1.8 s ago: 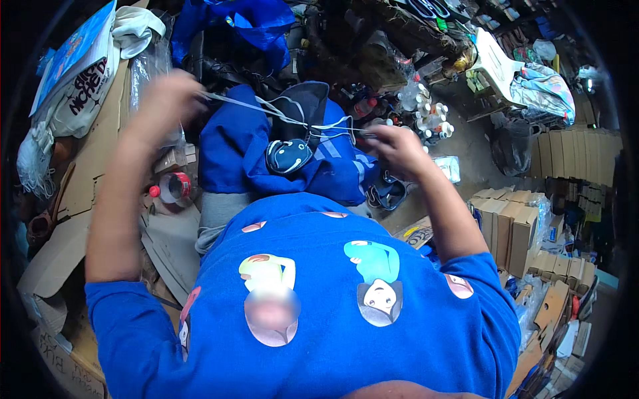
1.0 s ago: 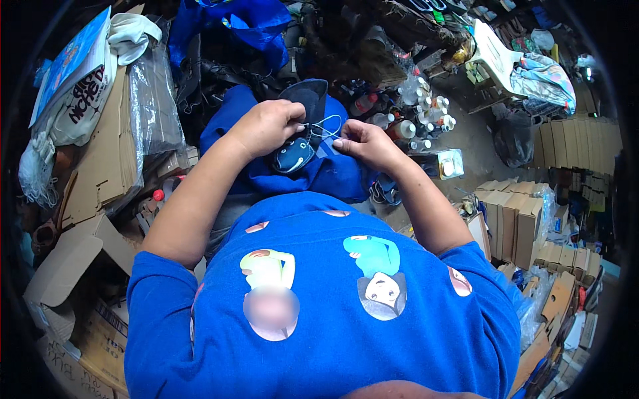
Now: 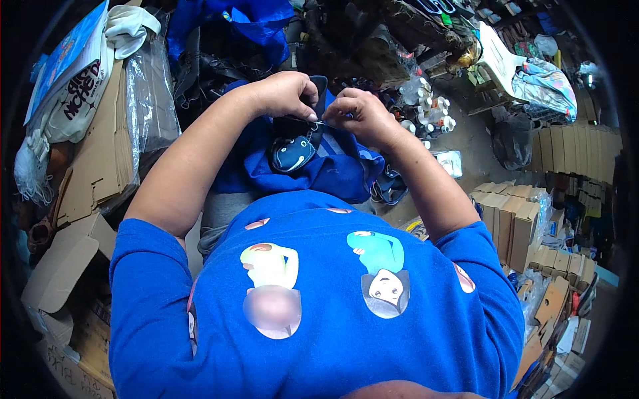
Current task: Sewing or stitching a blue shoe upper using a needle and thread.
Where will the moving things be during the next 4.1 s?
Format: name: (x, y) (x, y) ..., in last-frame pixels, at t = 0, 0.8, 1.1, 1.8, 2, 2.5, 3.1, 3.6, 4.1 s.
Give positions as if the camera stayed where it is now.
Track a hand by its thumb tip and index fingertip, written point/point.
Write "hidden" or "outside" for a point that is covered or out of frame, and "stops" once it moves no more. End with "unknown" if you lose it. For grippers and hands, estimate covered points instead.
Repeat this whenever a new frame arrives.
white thread with needles: (316, 123) (314, 128) (312, 126) (312, 122) (313, 124) (312, 123) (328, 133) (323, 124) (318, 125)
left hand: (310, 120)/(308, 105) (301, 126)/(319, 119) (304, 113)/(318, 94) (207, 52)/(213, 76) (215, 54)/(213, 81) (204, 67)/(208, 69) (327, 115)/(323, 93) (310, 111)/(323, 104) (312, 110)/(328, 103)
right hand: (338, 121)/(329, 115) (330, 130)/(323, 128) (319, 127)/(320, 121) (391, 88)/(371, 88) (381, 98)/(378, 121) (409, 130)/(410, 117) (337, 141)/(350, 144) (346, 131)/(336, 122) (339, 128)/(329, 119)

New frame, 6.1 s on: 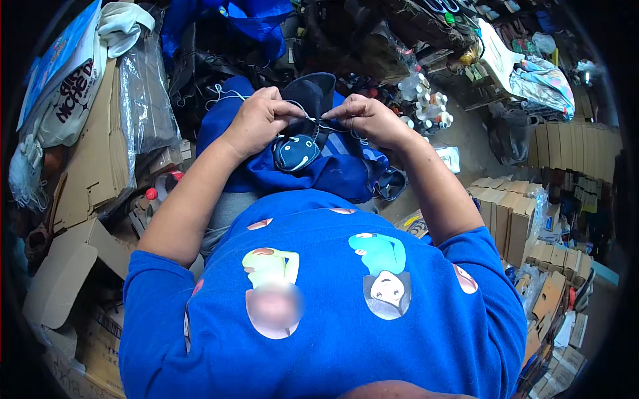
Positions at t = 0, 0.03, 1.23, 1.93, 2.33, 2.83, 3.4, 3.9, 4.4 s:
dark blue shoe upper: (303, 128) (303, 128) (302, 130) (302, 126) (303, 125) (287, 121) (292, 127) (302, 123) (302, 123)
white thread with needles: (313, 121) (314, 121) (313, 121) (328, 120) (327, 115) (307, 115) (282, 112) (328, 118) (310, 117)
left hand: (289, 123)/(301, 116) (290, 123)/(301, 116) (304, 124)/(306, 115) (298, 118)/(299, 113) (298, 118)/(298, 112) (245, 124)/(246, 120) (257, 127)/(256, 122) (282, 128)/(283, 141) (31, 132)/(25, 127)
right hand: (341, 125)/(326, 118) (341, 125)/(325, 118) (327, 125)/(321, 115) (359, 131)/(362, 131) (346, 108)/(348, 101) (381, 117)/(380, 109) (302, 107)/(311, 89) (350, 92)/(325, 97) (474, 161)/(476, 160)

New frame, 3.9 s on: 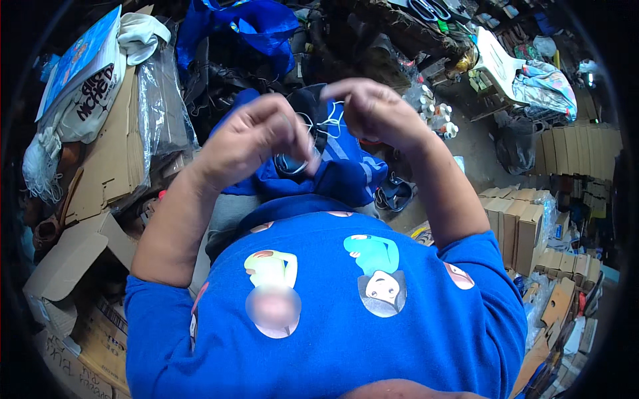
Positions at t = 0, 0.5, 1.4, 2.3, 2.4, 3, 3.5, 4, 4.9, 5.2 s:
dark blue shoe upper: (305, 122) (305, 122) (305, 122) (305, 135) (306, 135) (307, 137) (307, 134) (305, 131) (305, 131) (312, 116)
white thread with needles: (327, 122) (315, 124) (311, 125) (326, 126) (326, 127) (320, 130) (321, 127) (312, 127) (314, 124) (273, 124)
left hand: (284, 128)/(286, 141) (53, 121)/(47, 116) (235, 130)/(230, 125) (318, 125)/(314, 115) (320, 125)/(317, 118) (311, 131)/(326, 126) (315, 117)/(317, 91) (234, 97)/(236, 94) (209, 104)/(209, 104) (307, 164)/(298, 135)
right hand: (348, 98)/(327, 105) (479, 170)/(482, 170) (381, 122)/(391, 132) (343, 123)/(337, 118) (341, 128)/(336, 123) (343, 136)/(331, 131) (331, 120)/(332, 120) (339, 156)/(345, 140) (402, 136)/(402, 135) (335, 113)/(334, 82)

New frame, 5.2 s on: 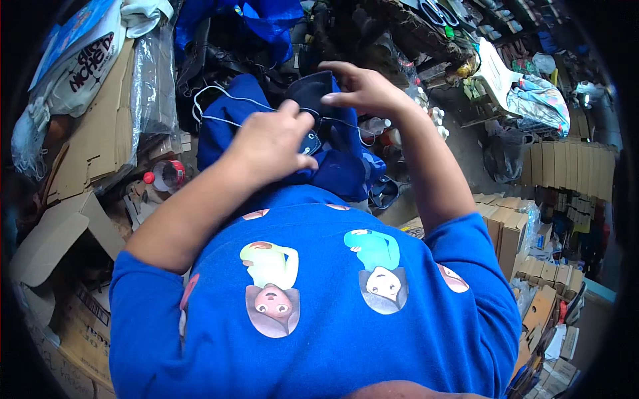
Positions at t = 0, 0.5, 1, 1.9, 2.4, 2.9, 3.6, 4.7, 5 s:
dark blue shoe upper: (310, 105) (305, 123) (302, 137) (302, 129) (303, 129) (299, 127) (305, 126) stops
white thread with needles: (270, 109) (270, 109) (327, 136) (324, 130) (323, 128) (322, 128) (312, 118) (320, 128) (320, 127)
left hand: (301, 152)/(295, 122) (294, 166)/(298, 144) (328, 118)/(331, 100) (312, 117)/(331, 113) (319, 117)/(334, 109) (316, 122)/(334, 111) (287, 121)/(297, 116) (299, 127)/(310, 121) (296, 127)/(307, 120)
right hand: (334, 104)/(335, 73) (322, 115)/(339, 105) (332, 141)/(343, 144) (346, 134)/(338, 126) (340, 134)/(334, 126) (340, 133)/(330, 125) (341, 143)/(328, 128) (338, 136)/(326, 126) (339, 137)/(328, 124)

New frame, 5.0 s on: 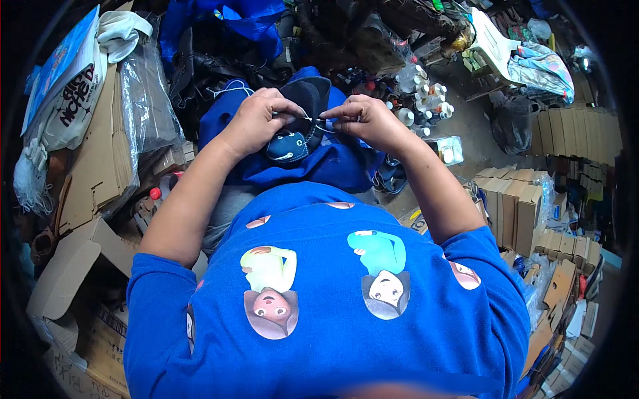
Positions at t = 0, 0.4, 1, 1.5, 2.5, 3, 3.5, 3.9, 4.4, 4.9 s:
white thread with needles: (316, 121) (314, 121) (311, 119) (332, 119) (308, 120) (306, 122) (326, 123) (304, 113) (325, 111) (320, 113)
left hand: (291, 124)/(301, 115) (298, 122)/(304, 113) (289, 125)/(285, 120) (300, 121)/(303, 117) (294, 103)/(296, 113) (30, 128)/(27, 127) (300, 120)/(295, 113) (209, 94)/(204, 82) (313, 111)/(311, 101) (308, 111)/(316, 105)
right hand: (337, 128)/(324, 116) (327, 129)/(321, 115) (332, 124)/(337, 122) (362, 106)/(367, 103) (351, 61)/(336, 71) (474, 158)/(477, 152) (345, 130)/(351, 127) (380, 113)/(373, 108) (339, 108)/(337, 101) (333, 119)/(328, 111)

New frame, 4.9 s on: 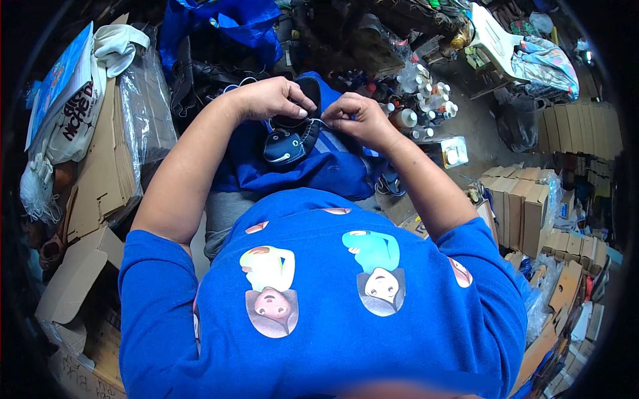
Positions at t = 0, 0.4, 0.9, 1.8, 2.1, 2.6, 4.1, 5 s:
dark blue shoe upper: (291, 130) (292, 130) (289, 128) (291, 121) (291, 121) (303, 122) (292, 134) (289, 134)
white thread with needles: (316, 120) (310, 124) (312, 125) (300, 117) (306, 116) (281, 115) (314, 134) (317, 129)
left hand: (303, 119)/(312, 112) (297, 121)/(313, 116) (299, 105)/(294, 76) (212, 69)/(213, 91) (169, 123)/(172, 99) (288, 162)/(285, 142) (299, 115)/(319, 105) (302, 128)/(326, 106)
right hand: (329, 126)/(324, 118) (331, 126)/(320, 122) (323, 126)/(317, 117) (380, 78)/(379, 105) (395, 135)/(393, 113) (317, 109)/(327, 103) (339, 134)/(330, 126) (329, 129)/(320, 124)

